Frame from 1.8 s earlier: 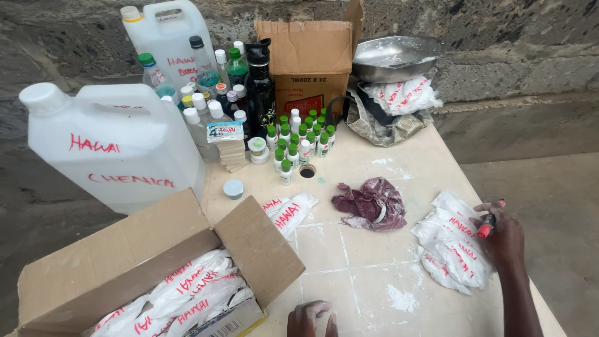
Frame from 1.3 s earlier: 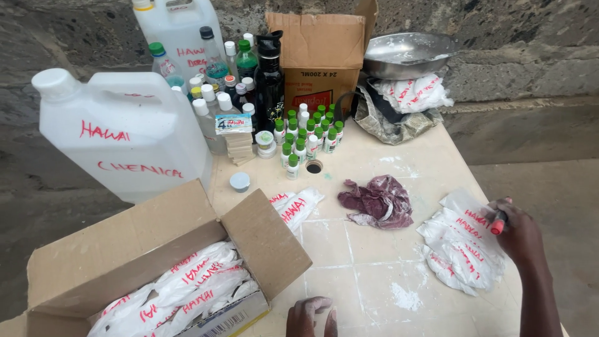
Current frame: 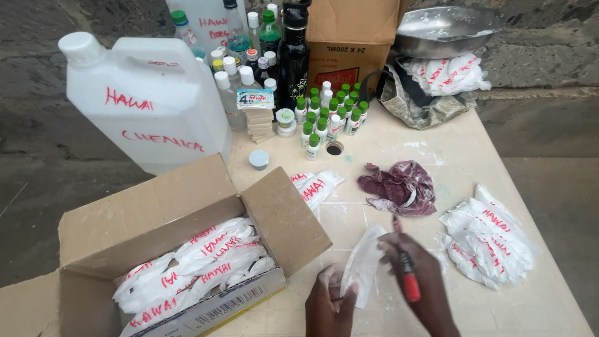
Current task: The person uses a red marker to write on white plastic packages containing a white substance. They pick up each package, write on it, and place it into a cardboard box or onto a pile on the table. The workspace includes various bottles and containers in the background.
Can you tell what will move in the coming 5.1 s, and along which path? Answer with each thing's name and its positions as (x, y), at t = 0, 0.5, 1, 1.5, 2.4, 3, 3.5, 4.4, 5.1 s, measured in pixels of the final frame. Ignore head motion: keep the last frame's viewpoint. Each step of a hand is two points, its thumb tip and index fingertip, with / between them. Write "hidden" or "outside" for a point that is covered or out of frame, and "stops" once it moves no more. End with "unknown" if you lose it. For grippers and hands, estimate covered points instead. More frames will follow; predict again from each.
red marker: (405, 262) (380, 244) (402, 253) (381, 282) (369, 296) (365, 289) (356, 291) (411, 288) (408, 287)
long flat white plastic packet: (363, 263) (351, 263) (352, 251) (352, 249) (351, 256) (347, 250) (349, 247) (344, 252) (344, 250)
left hand: (354, 283)/(338, 267) (327, 282)/(327, 267) (356, 280)/(356, 270) (372, 305)/(363, 265) (350, 299)/(342, 281) (340, 297)/(338, 284) (339, 299)/(340, 282) (358, 311)/(348, 281) (355, 307)/(343, 276)
right hand: (382, 249)/(377, 246) (369, 238)/(365, 227) (383, 238)/(379, 228) (374, 277)/(362, 256) (367, 290)/(352, 270) (351, 281)/(350, 262) (355, 283)/(351, 276) (383, 276)/(383, 265) (379, 284)/(375, 279)

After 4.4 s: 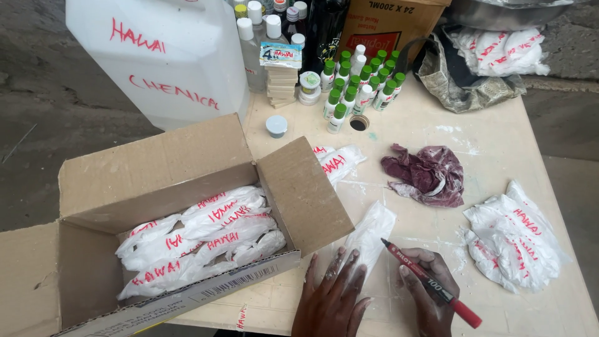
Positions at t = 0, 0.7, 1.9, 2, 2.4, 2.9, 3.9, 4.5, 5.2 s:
red marker: (432, 284) (431, 283) (417, 281) (413, 280) (416, 279) (416, 280) (411, 278) (409, 278) (418, 279)
left hand: (372, 300)/(366, 269) (371, 296)/(361, 263) (369, 299)/(359, 262) (374, 301)/(356, 260) (374, 301)/(352, 254) (373, 299)/(350, 253) (376, 296)/(354, 244) (378, 291)/(347, 240) (378, 290)/(348, 241)
right hand: (403, 267)/(404, 256) (397, 276)/(393, 269) (386, 275)/(382, 270) (383, 275)/(380, 268) (386, 273)/(382, 269) (386, 273)/(382, 267) (383, 266)/(378, 262) (382, 267)/(377, 261) (389, 265)/(385, 260)

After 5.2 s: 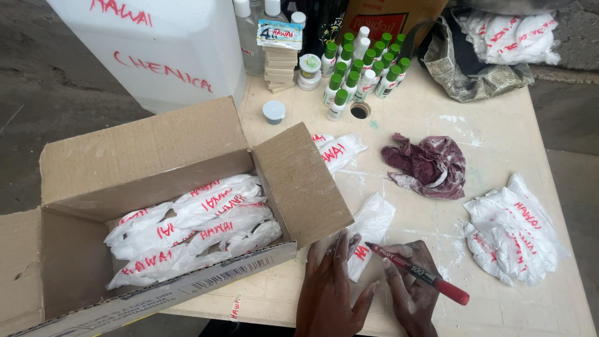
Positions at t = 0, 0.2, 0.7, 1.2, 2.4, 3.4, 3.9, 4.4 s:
red marker: (417, 272) (412, 271) (419, 270) (426, 268) (422, 265) (434, 264) (412, 233) (400, 219)
left hand: (376, 284)/(347, 233) (377, 284)/(351, 232) (377, 284)/(348, 234) (376, 281)/(349, 234) (379, 274)/(357, 225) (379, 270)/(355, 225) (348, 260)/(323, 239) (340, 257)/(337, 256)
right hand: (388, 258)/(384, 253) (384, 258)/(379, 251) (391, 257)/(387, 253) (394, 255)/(392, 250) (392, 252)/(392, 243) (404, 249)/(403, 243) (404, 219)/(399, 202) (388, 206)/(386, 193)

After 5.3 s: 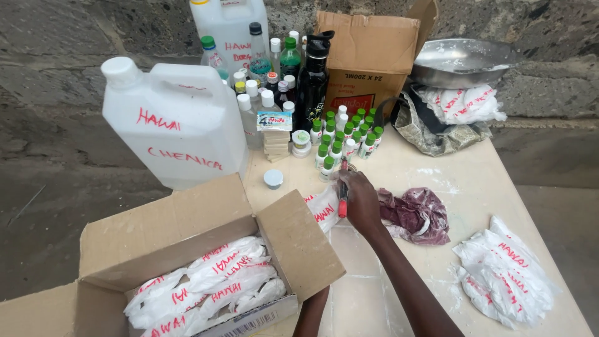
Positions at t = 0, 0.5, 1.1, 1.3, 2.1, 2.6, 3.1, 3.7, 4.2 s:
red marker: (343, 191) (431, 245) outside outside (559, 336) outside outside (407, 272) (413, 313)
plump white plastic packet: hidden hidden (509, 291) (509, 291) (517, 294) (538, 300) (522, 298) (375, 297) (381, 285)
left hand: (318, 245)/(307, 239) (371, 280)/(345, 261) (494, 273)/(487, 257) (510, 259)/(497, 248) (497, 273)/(504, 270) (530, 274)/(527, 269) (501, 275)/(499, 265) (353, 301)/(352, 291) (373, 306)/(380, 283)
right hand: (340, 187)/(334, 177) (414, 219)/(407, 213) outside (598, 300)/(598, 295) (543, 321)/(555, 313) (592, 319)/(582, 321) (572, 311)/(563, 309) (397, 264)/(398, 262) (405, 305)/(391, 288)

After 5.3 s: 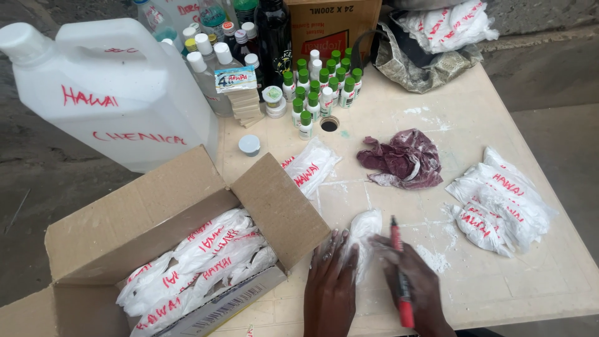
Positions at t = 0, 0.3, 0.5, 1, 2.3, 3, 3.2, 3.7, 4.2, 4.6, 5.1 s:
red marker: (401, 275) (431, 270) (421, 267) (424, 275) (399, 278) (393, 278) (391, 278) (394, 276) (404, 275) (394, 273) (397, 271)
plump white plastic packet: (362, 239) (360, 238) (356, 240) (349, 242) stops
left hand: (352, 268)/(357, 246) (363, 273)/(360, 247) (362, 275)/(357, 250) (359, 274)/(354, 241) (341, 279)/(337, 254) (341, 284)/(338, 254) (340, 284)/(338, 255) (343, 284)/(337, 254) (341, 282)/(338, 254) (341, 278)/(340, 249) (342, 275)/(339, 247)
right hand: (385, 265)/(373, 246) (420, 258)/(401, 238) (403, 258)/(395, 244) (397, 264)/(398, 257) (369, 271)/(367, 270) (364, 270)/(363, 266) (365, 269)/(363, 268) (368, 267)/(367, 264) (374, 265)/(374, 264) stops

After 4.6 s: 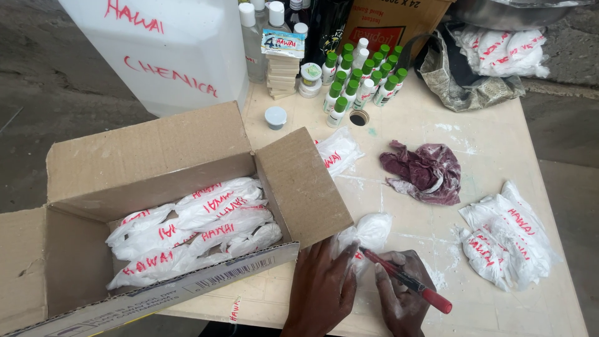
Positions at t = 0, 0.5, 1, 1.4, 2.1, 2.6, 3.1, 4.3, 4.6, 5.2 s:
red marker: (406, 279) (409, 278) (420, 283) (406, 276) (416, 276) (412, 271) (418, 272) (413, 262) (439, 277) (390, 232)
left hand: (352, 272)/(357, 242) (353, 268)/(356, 241) (356, 266)/(365, 238) (353, 264)/(361, 237) (357, 265)/(367, 234) (357, 263)/(366, 233) (361, 258)/(371, 229) (360, 254)/(368, 225) (356, 252)/(364, 221) (333, 260)/(337, 251)
right hand: (382, 265)/(382, 262) (385, 264)/(385, 261) (391, 267)/(389, 263) (385, 261)/(385, 257) (390, 260)/(390, 258) (388, 255)/(391, 253) (394, 255)/(395, 251) (393, 249)/(391, 241) (416, 254)/(417, 251) (397, 234)/(381, 214)

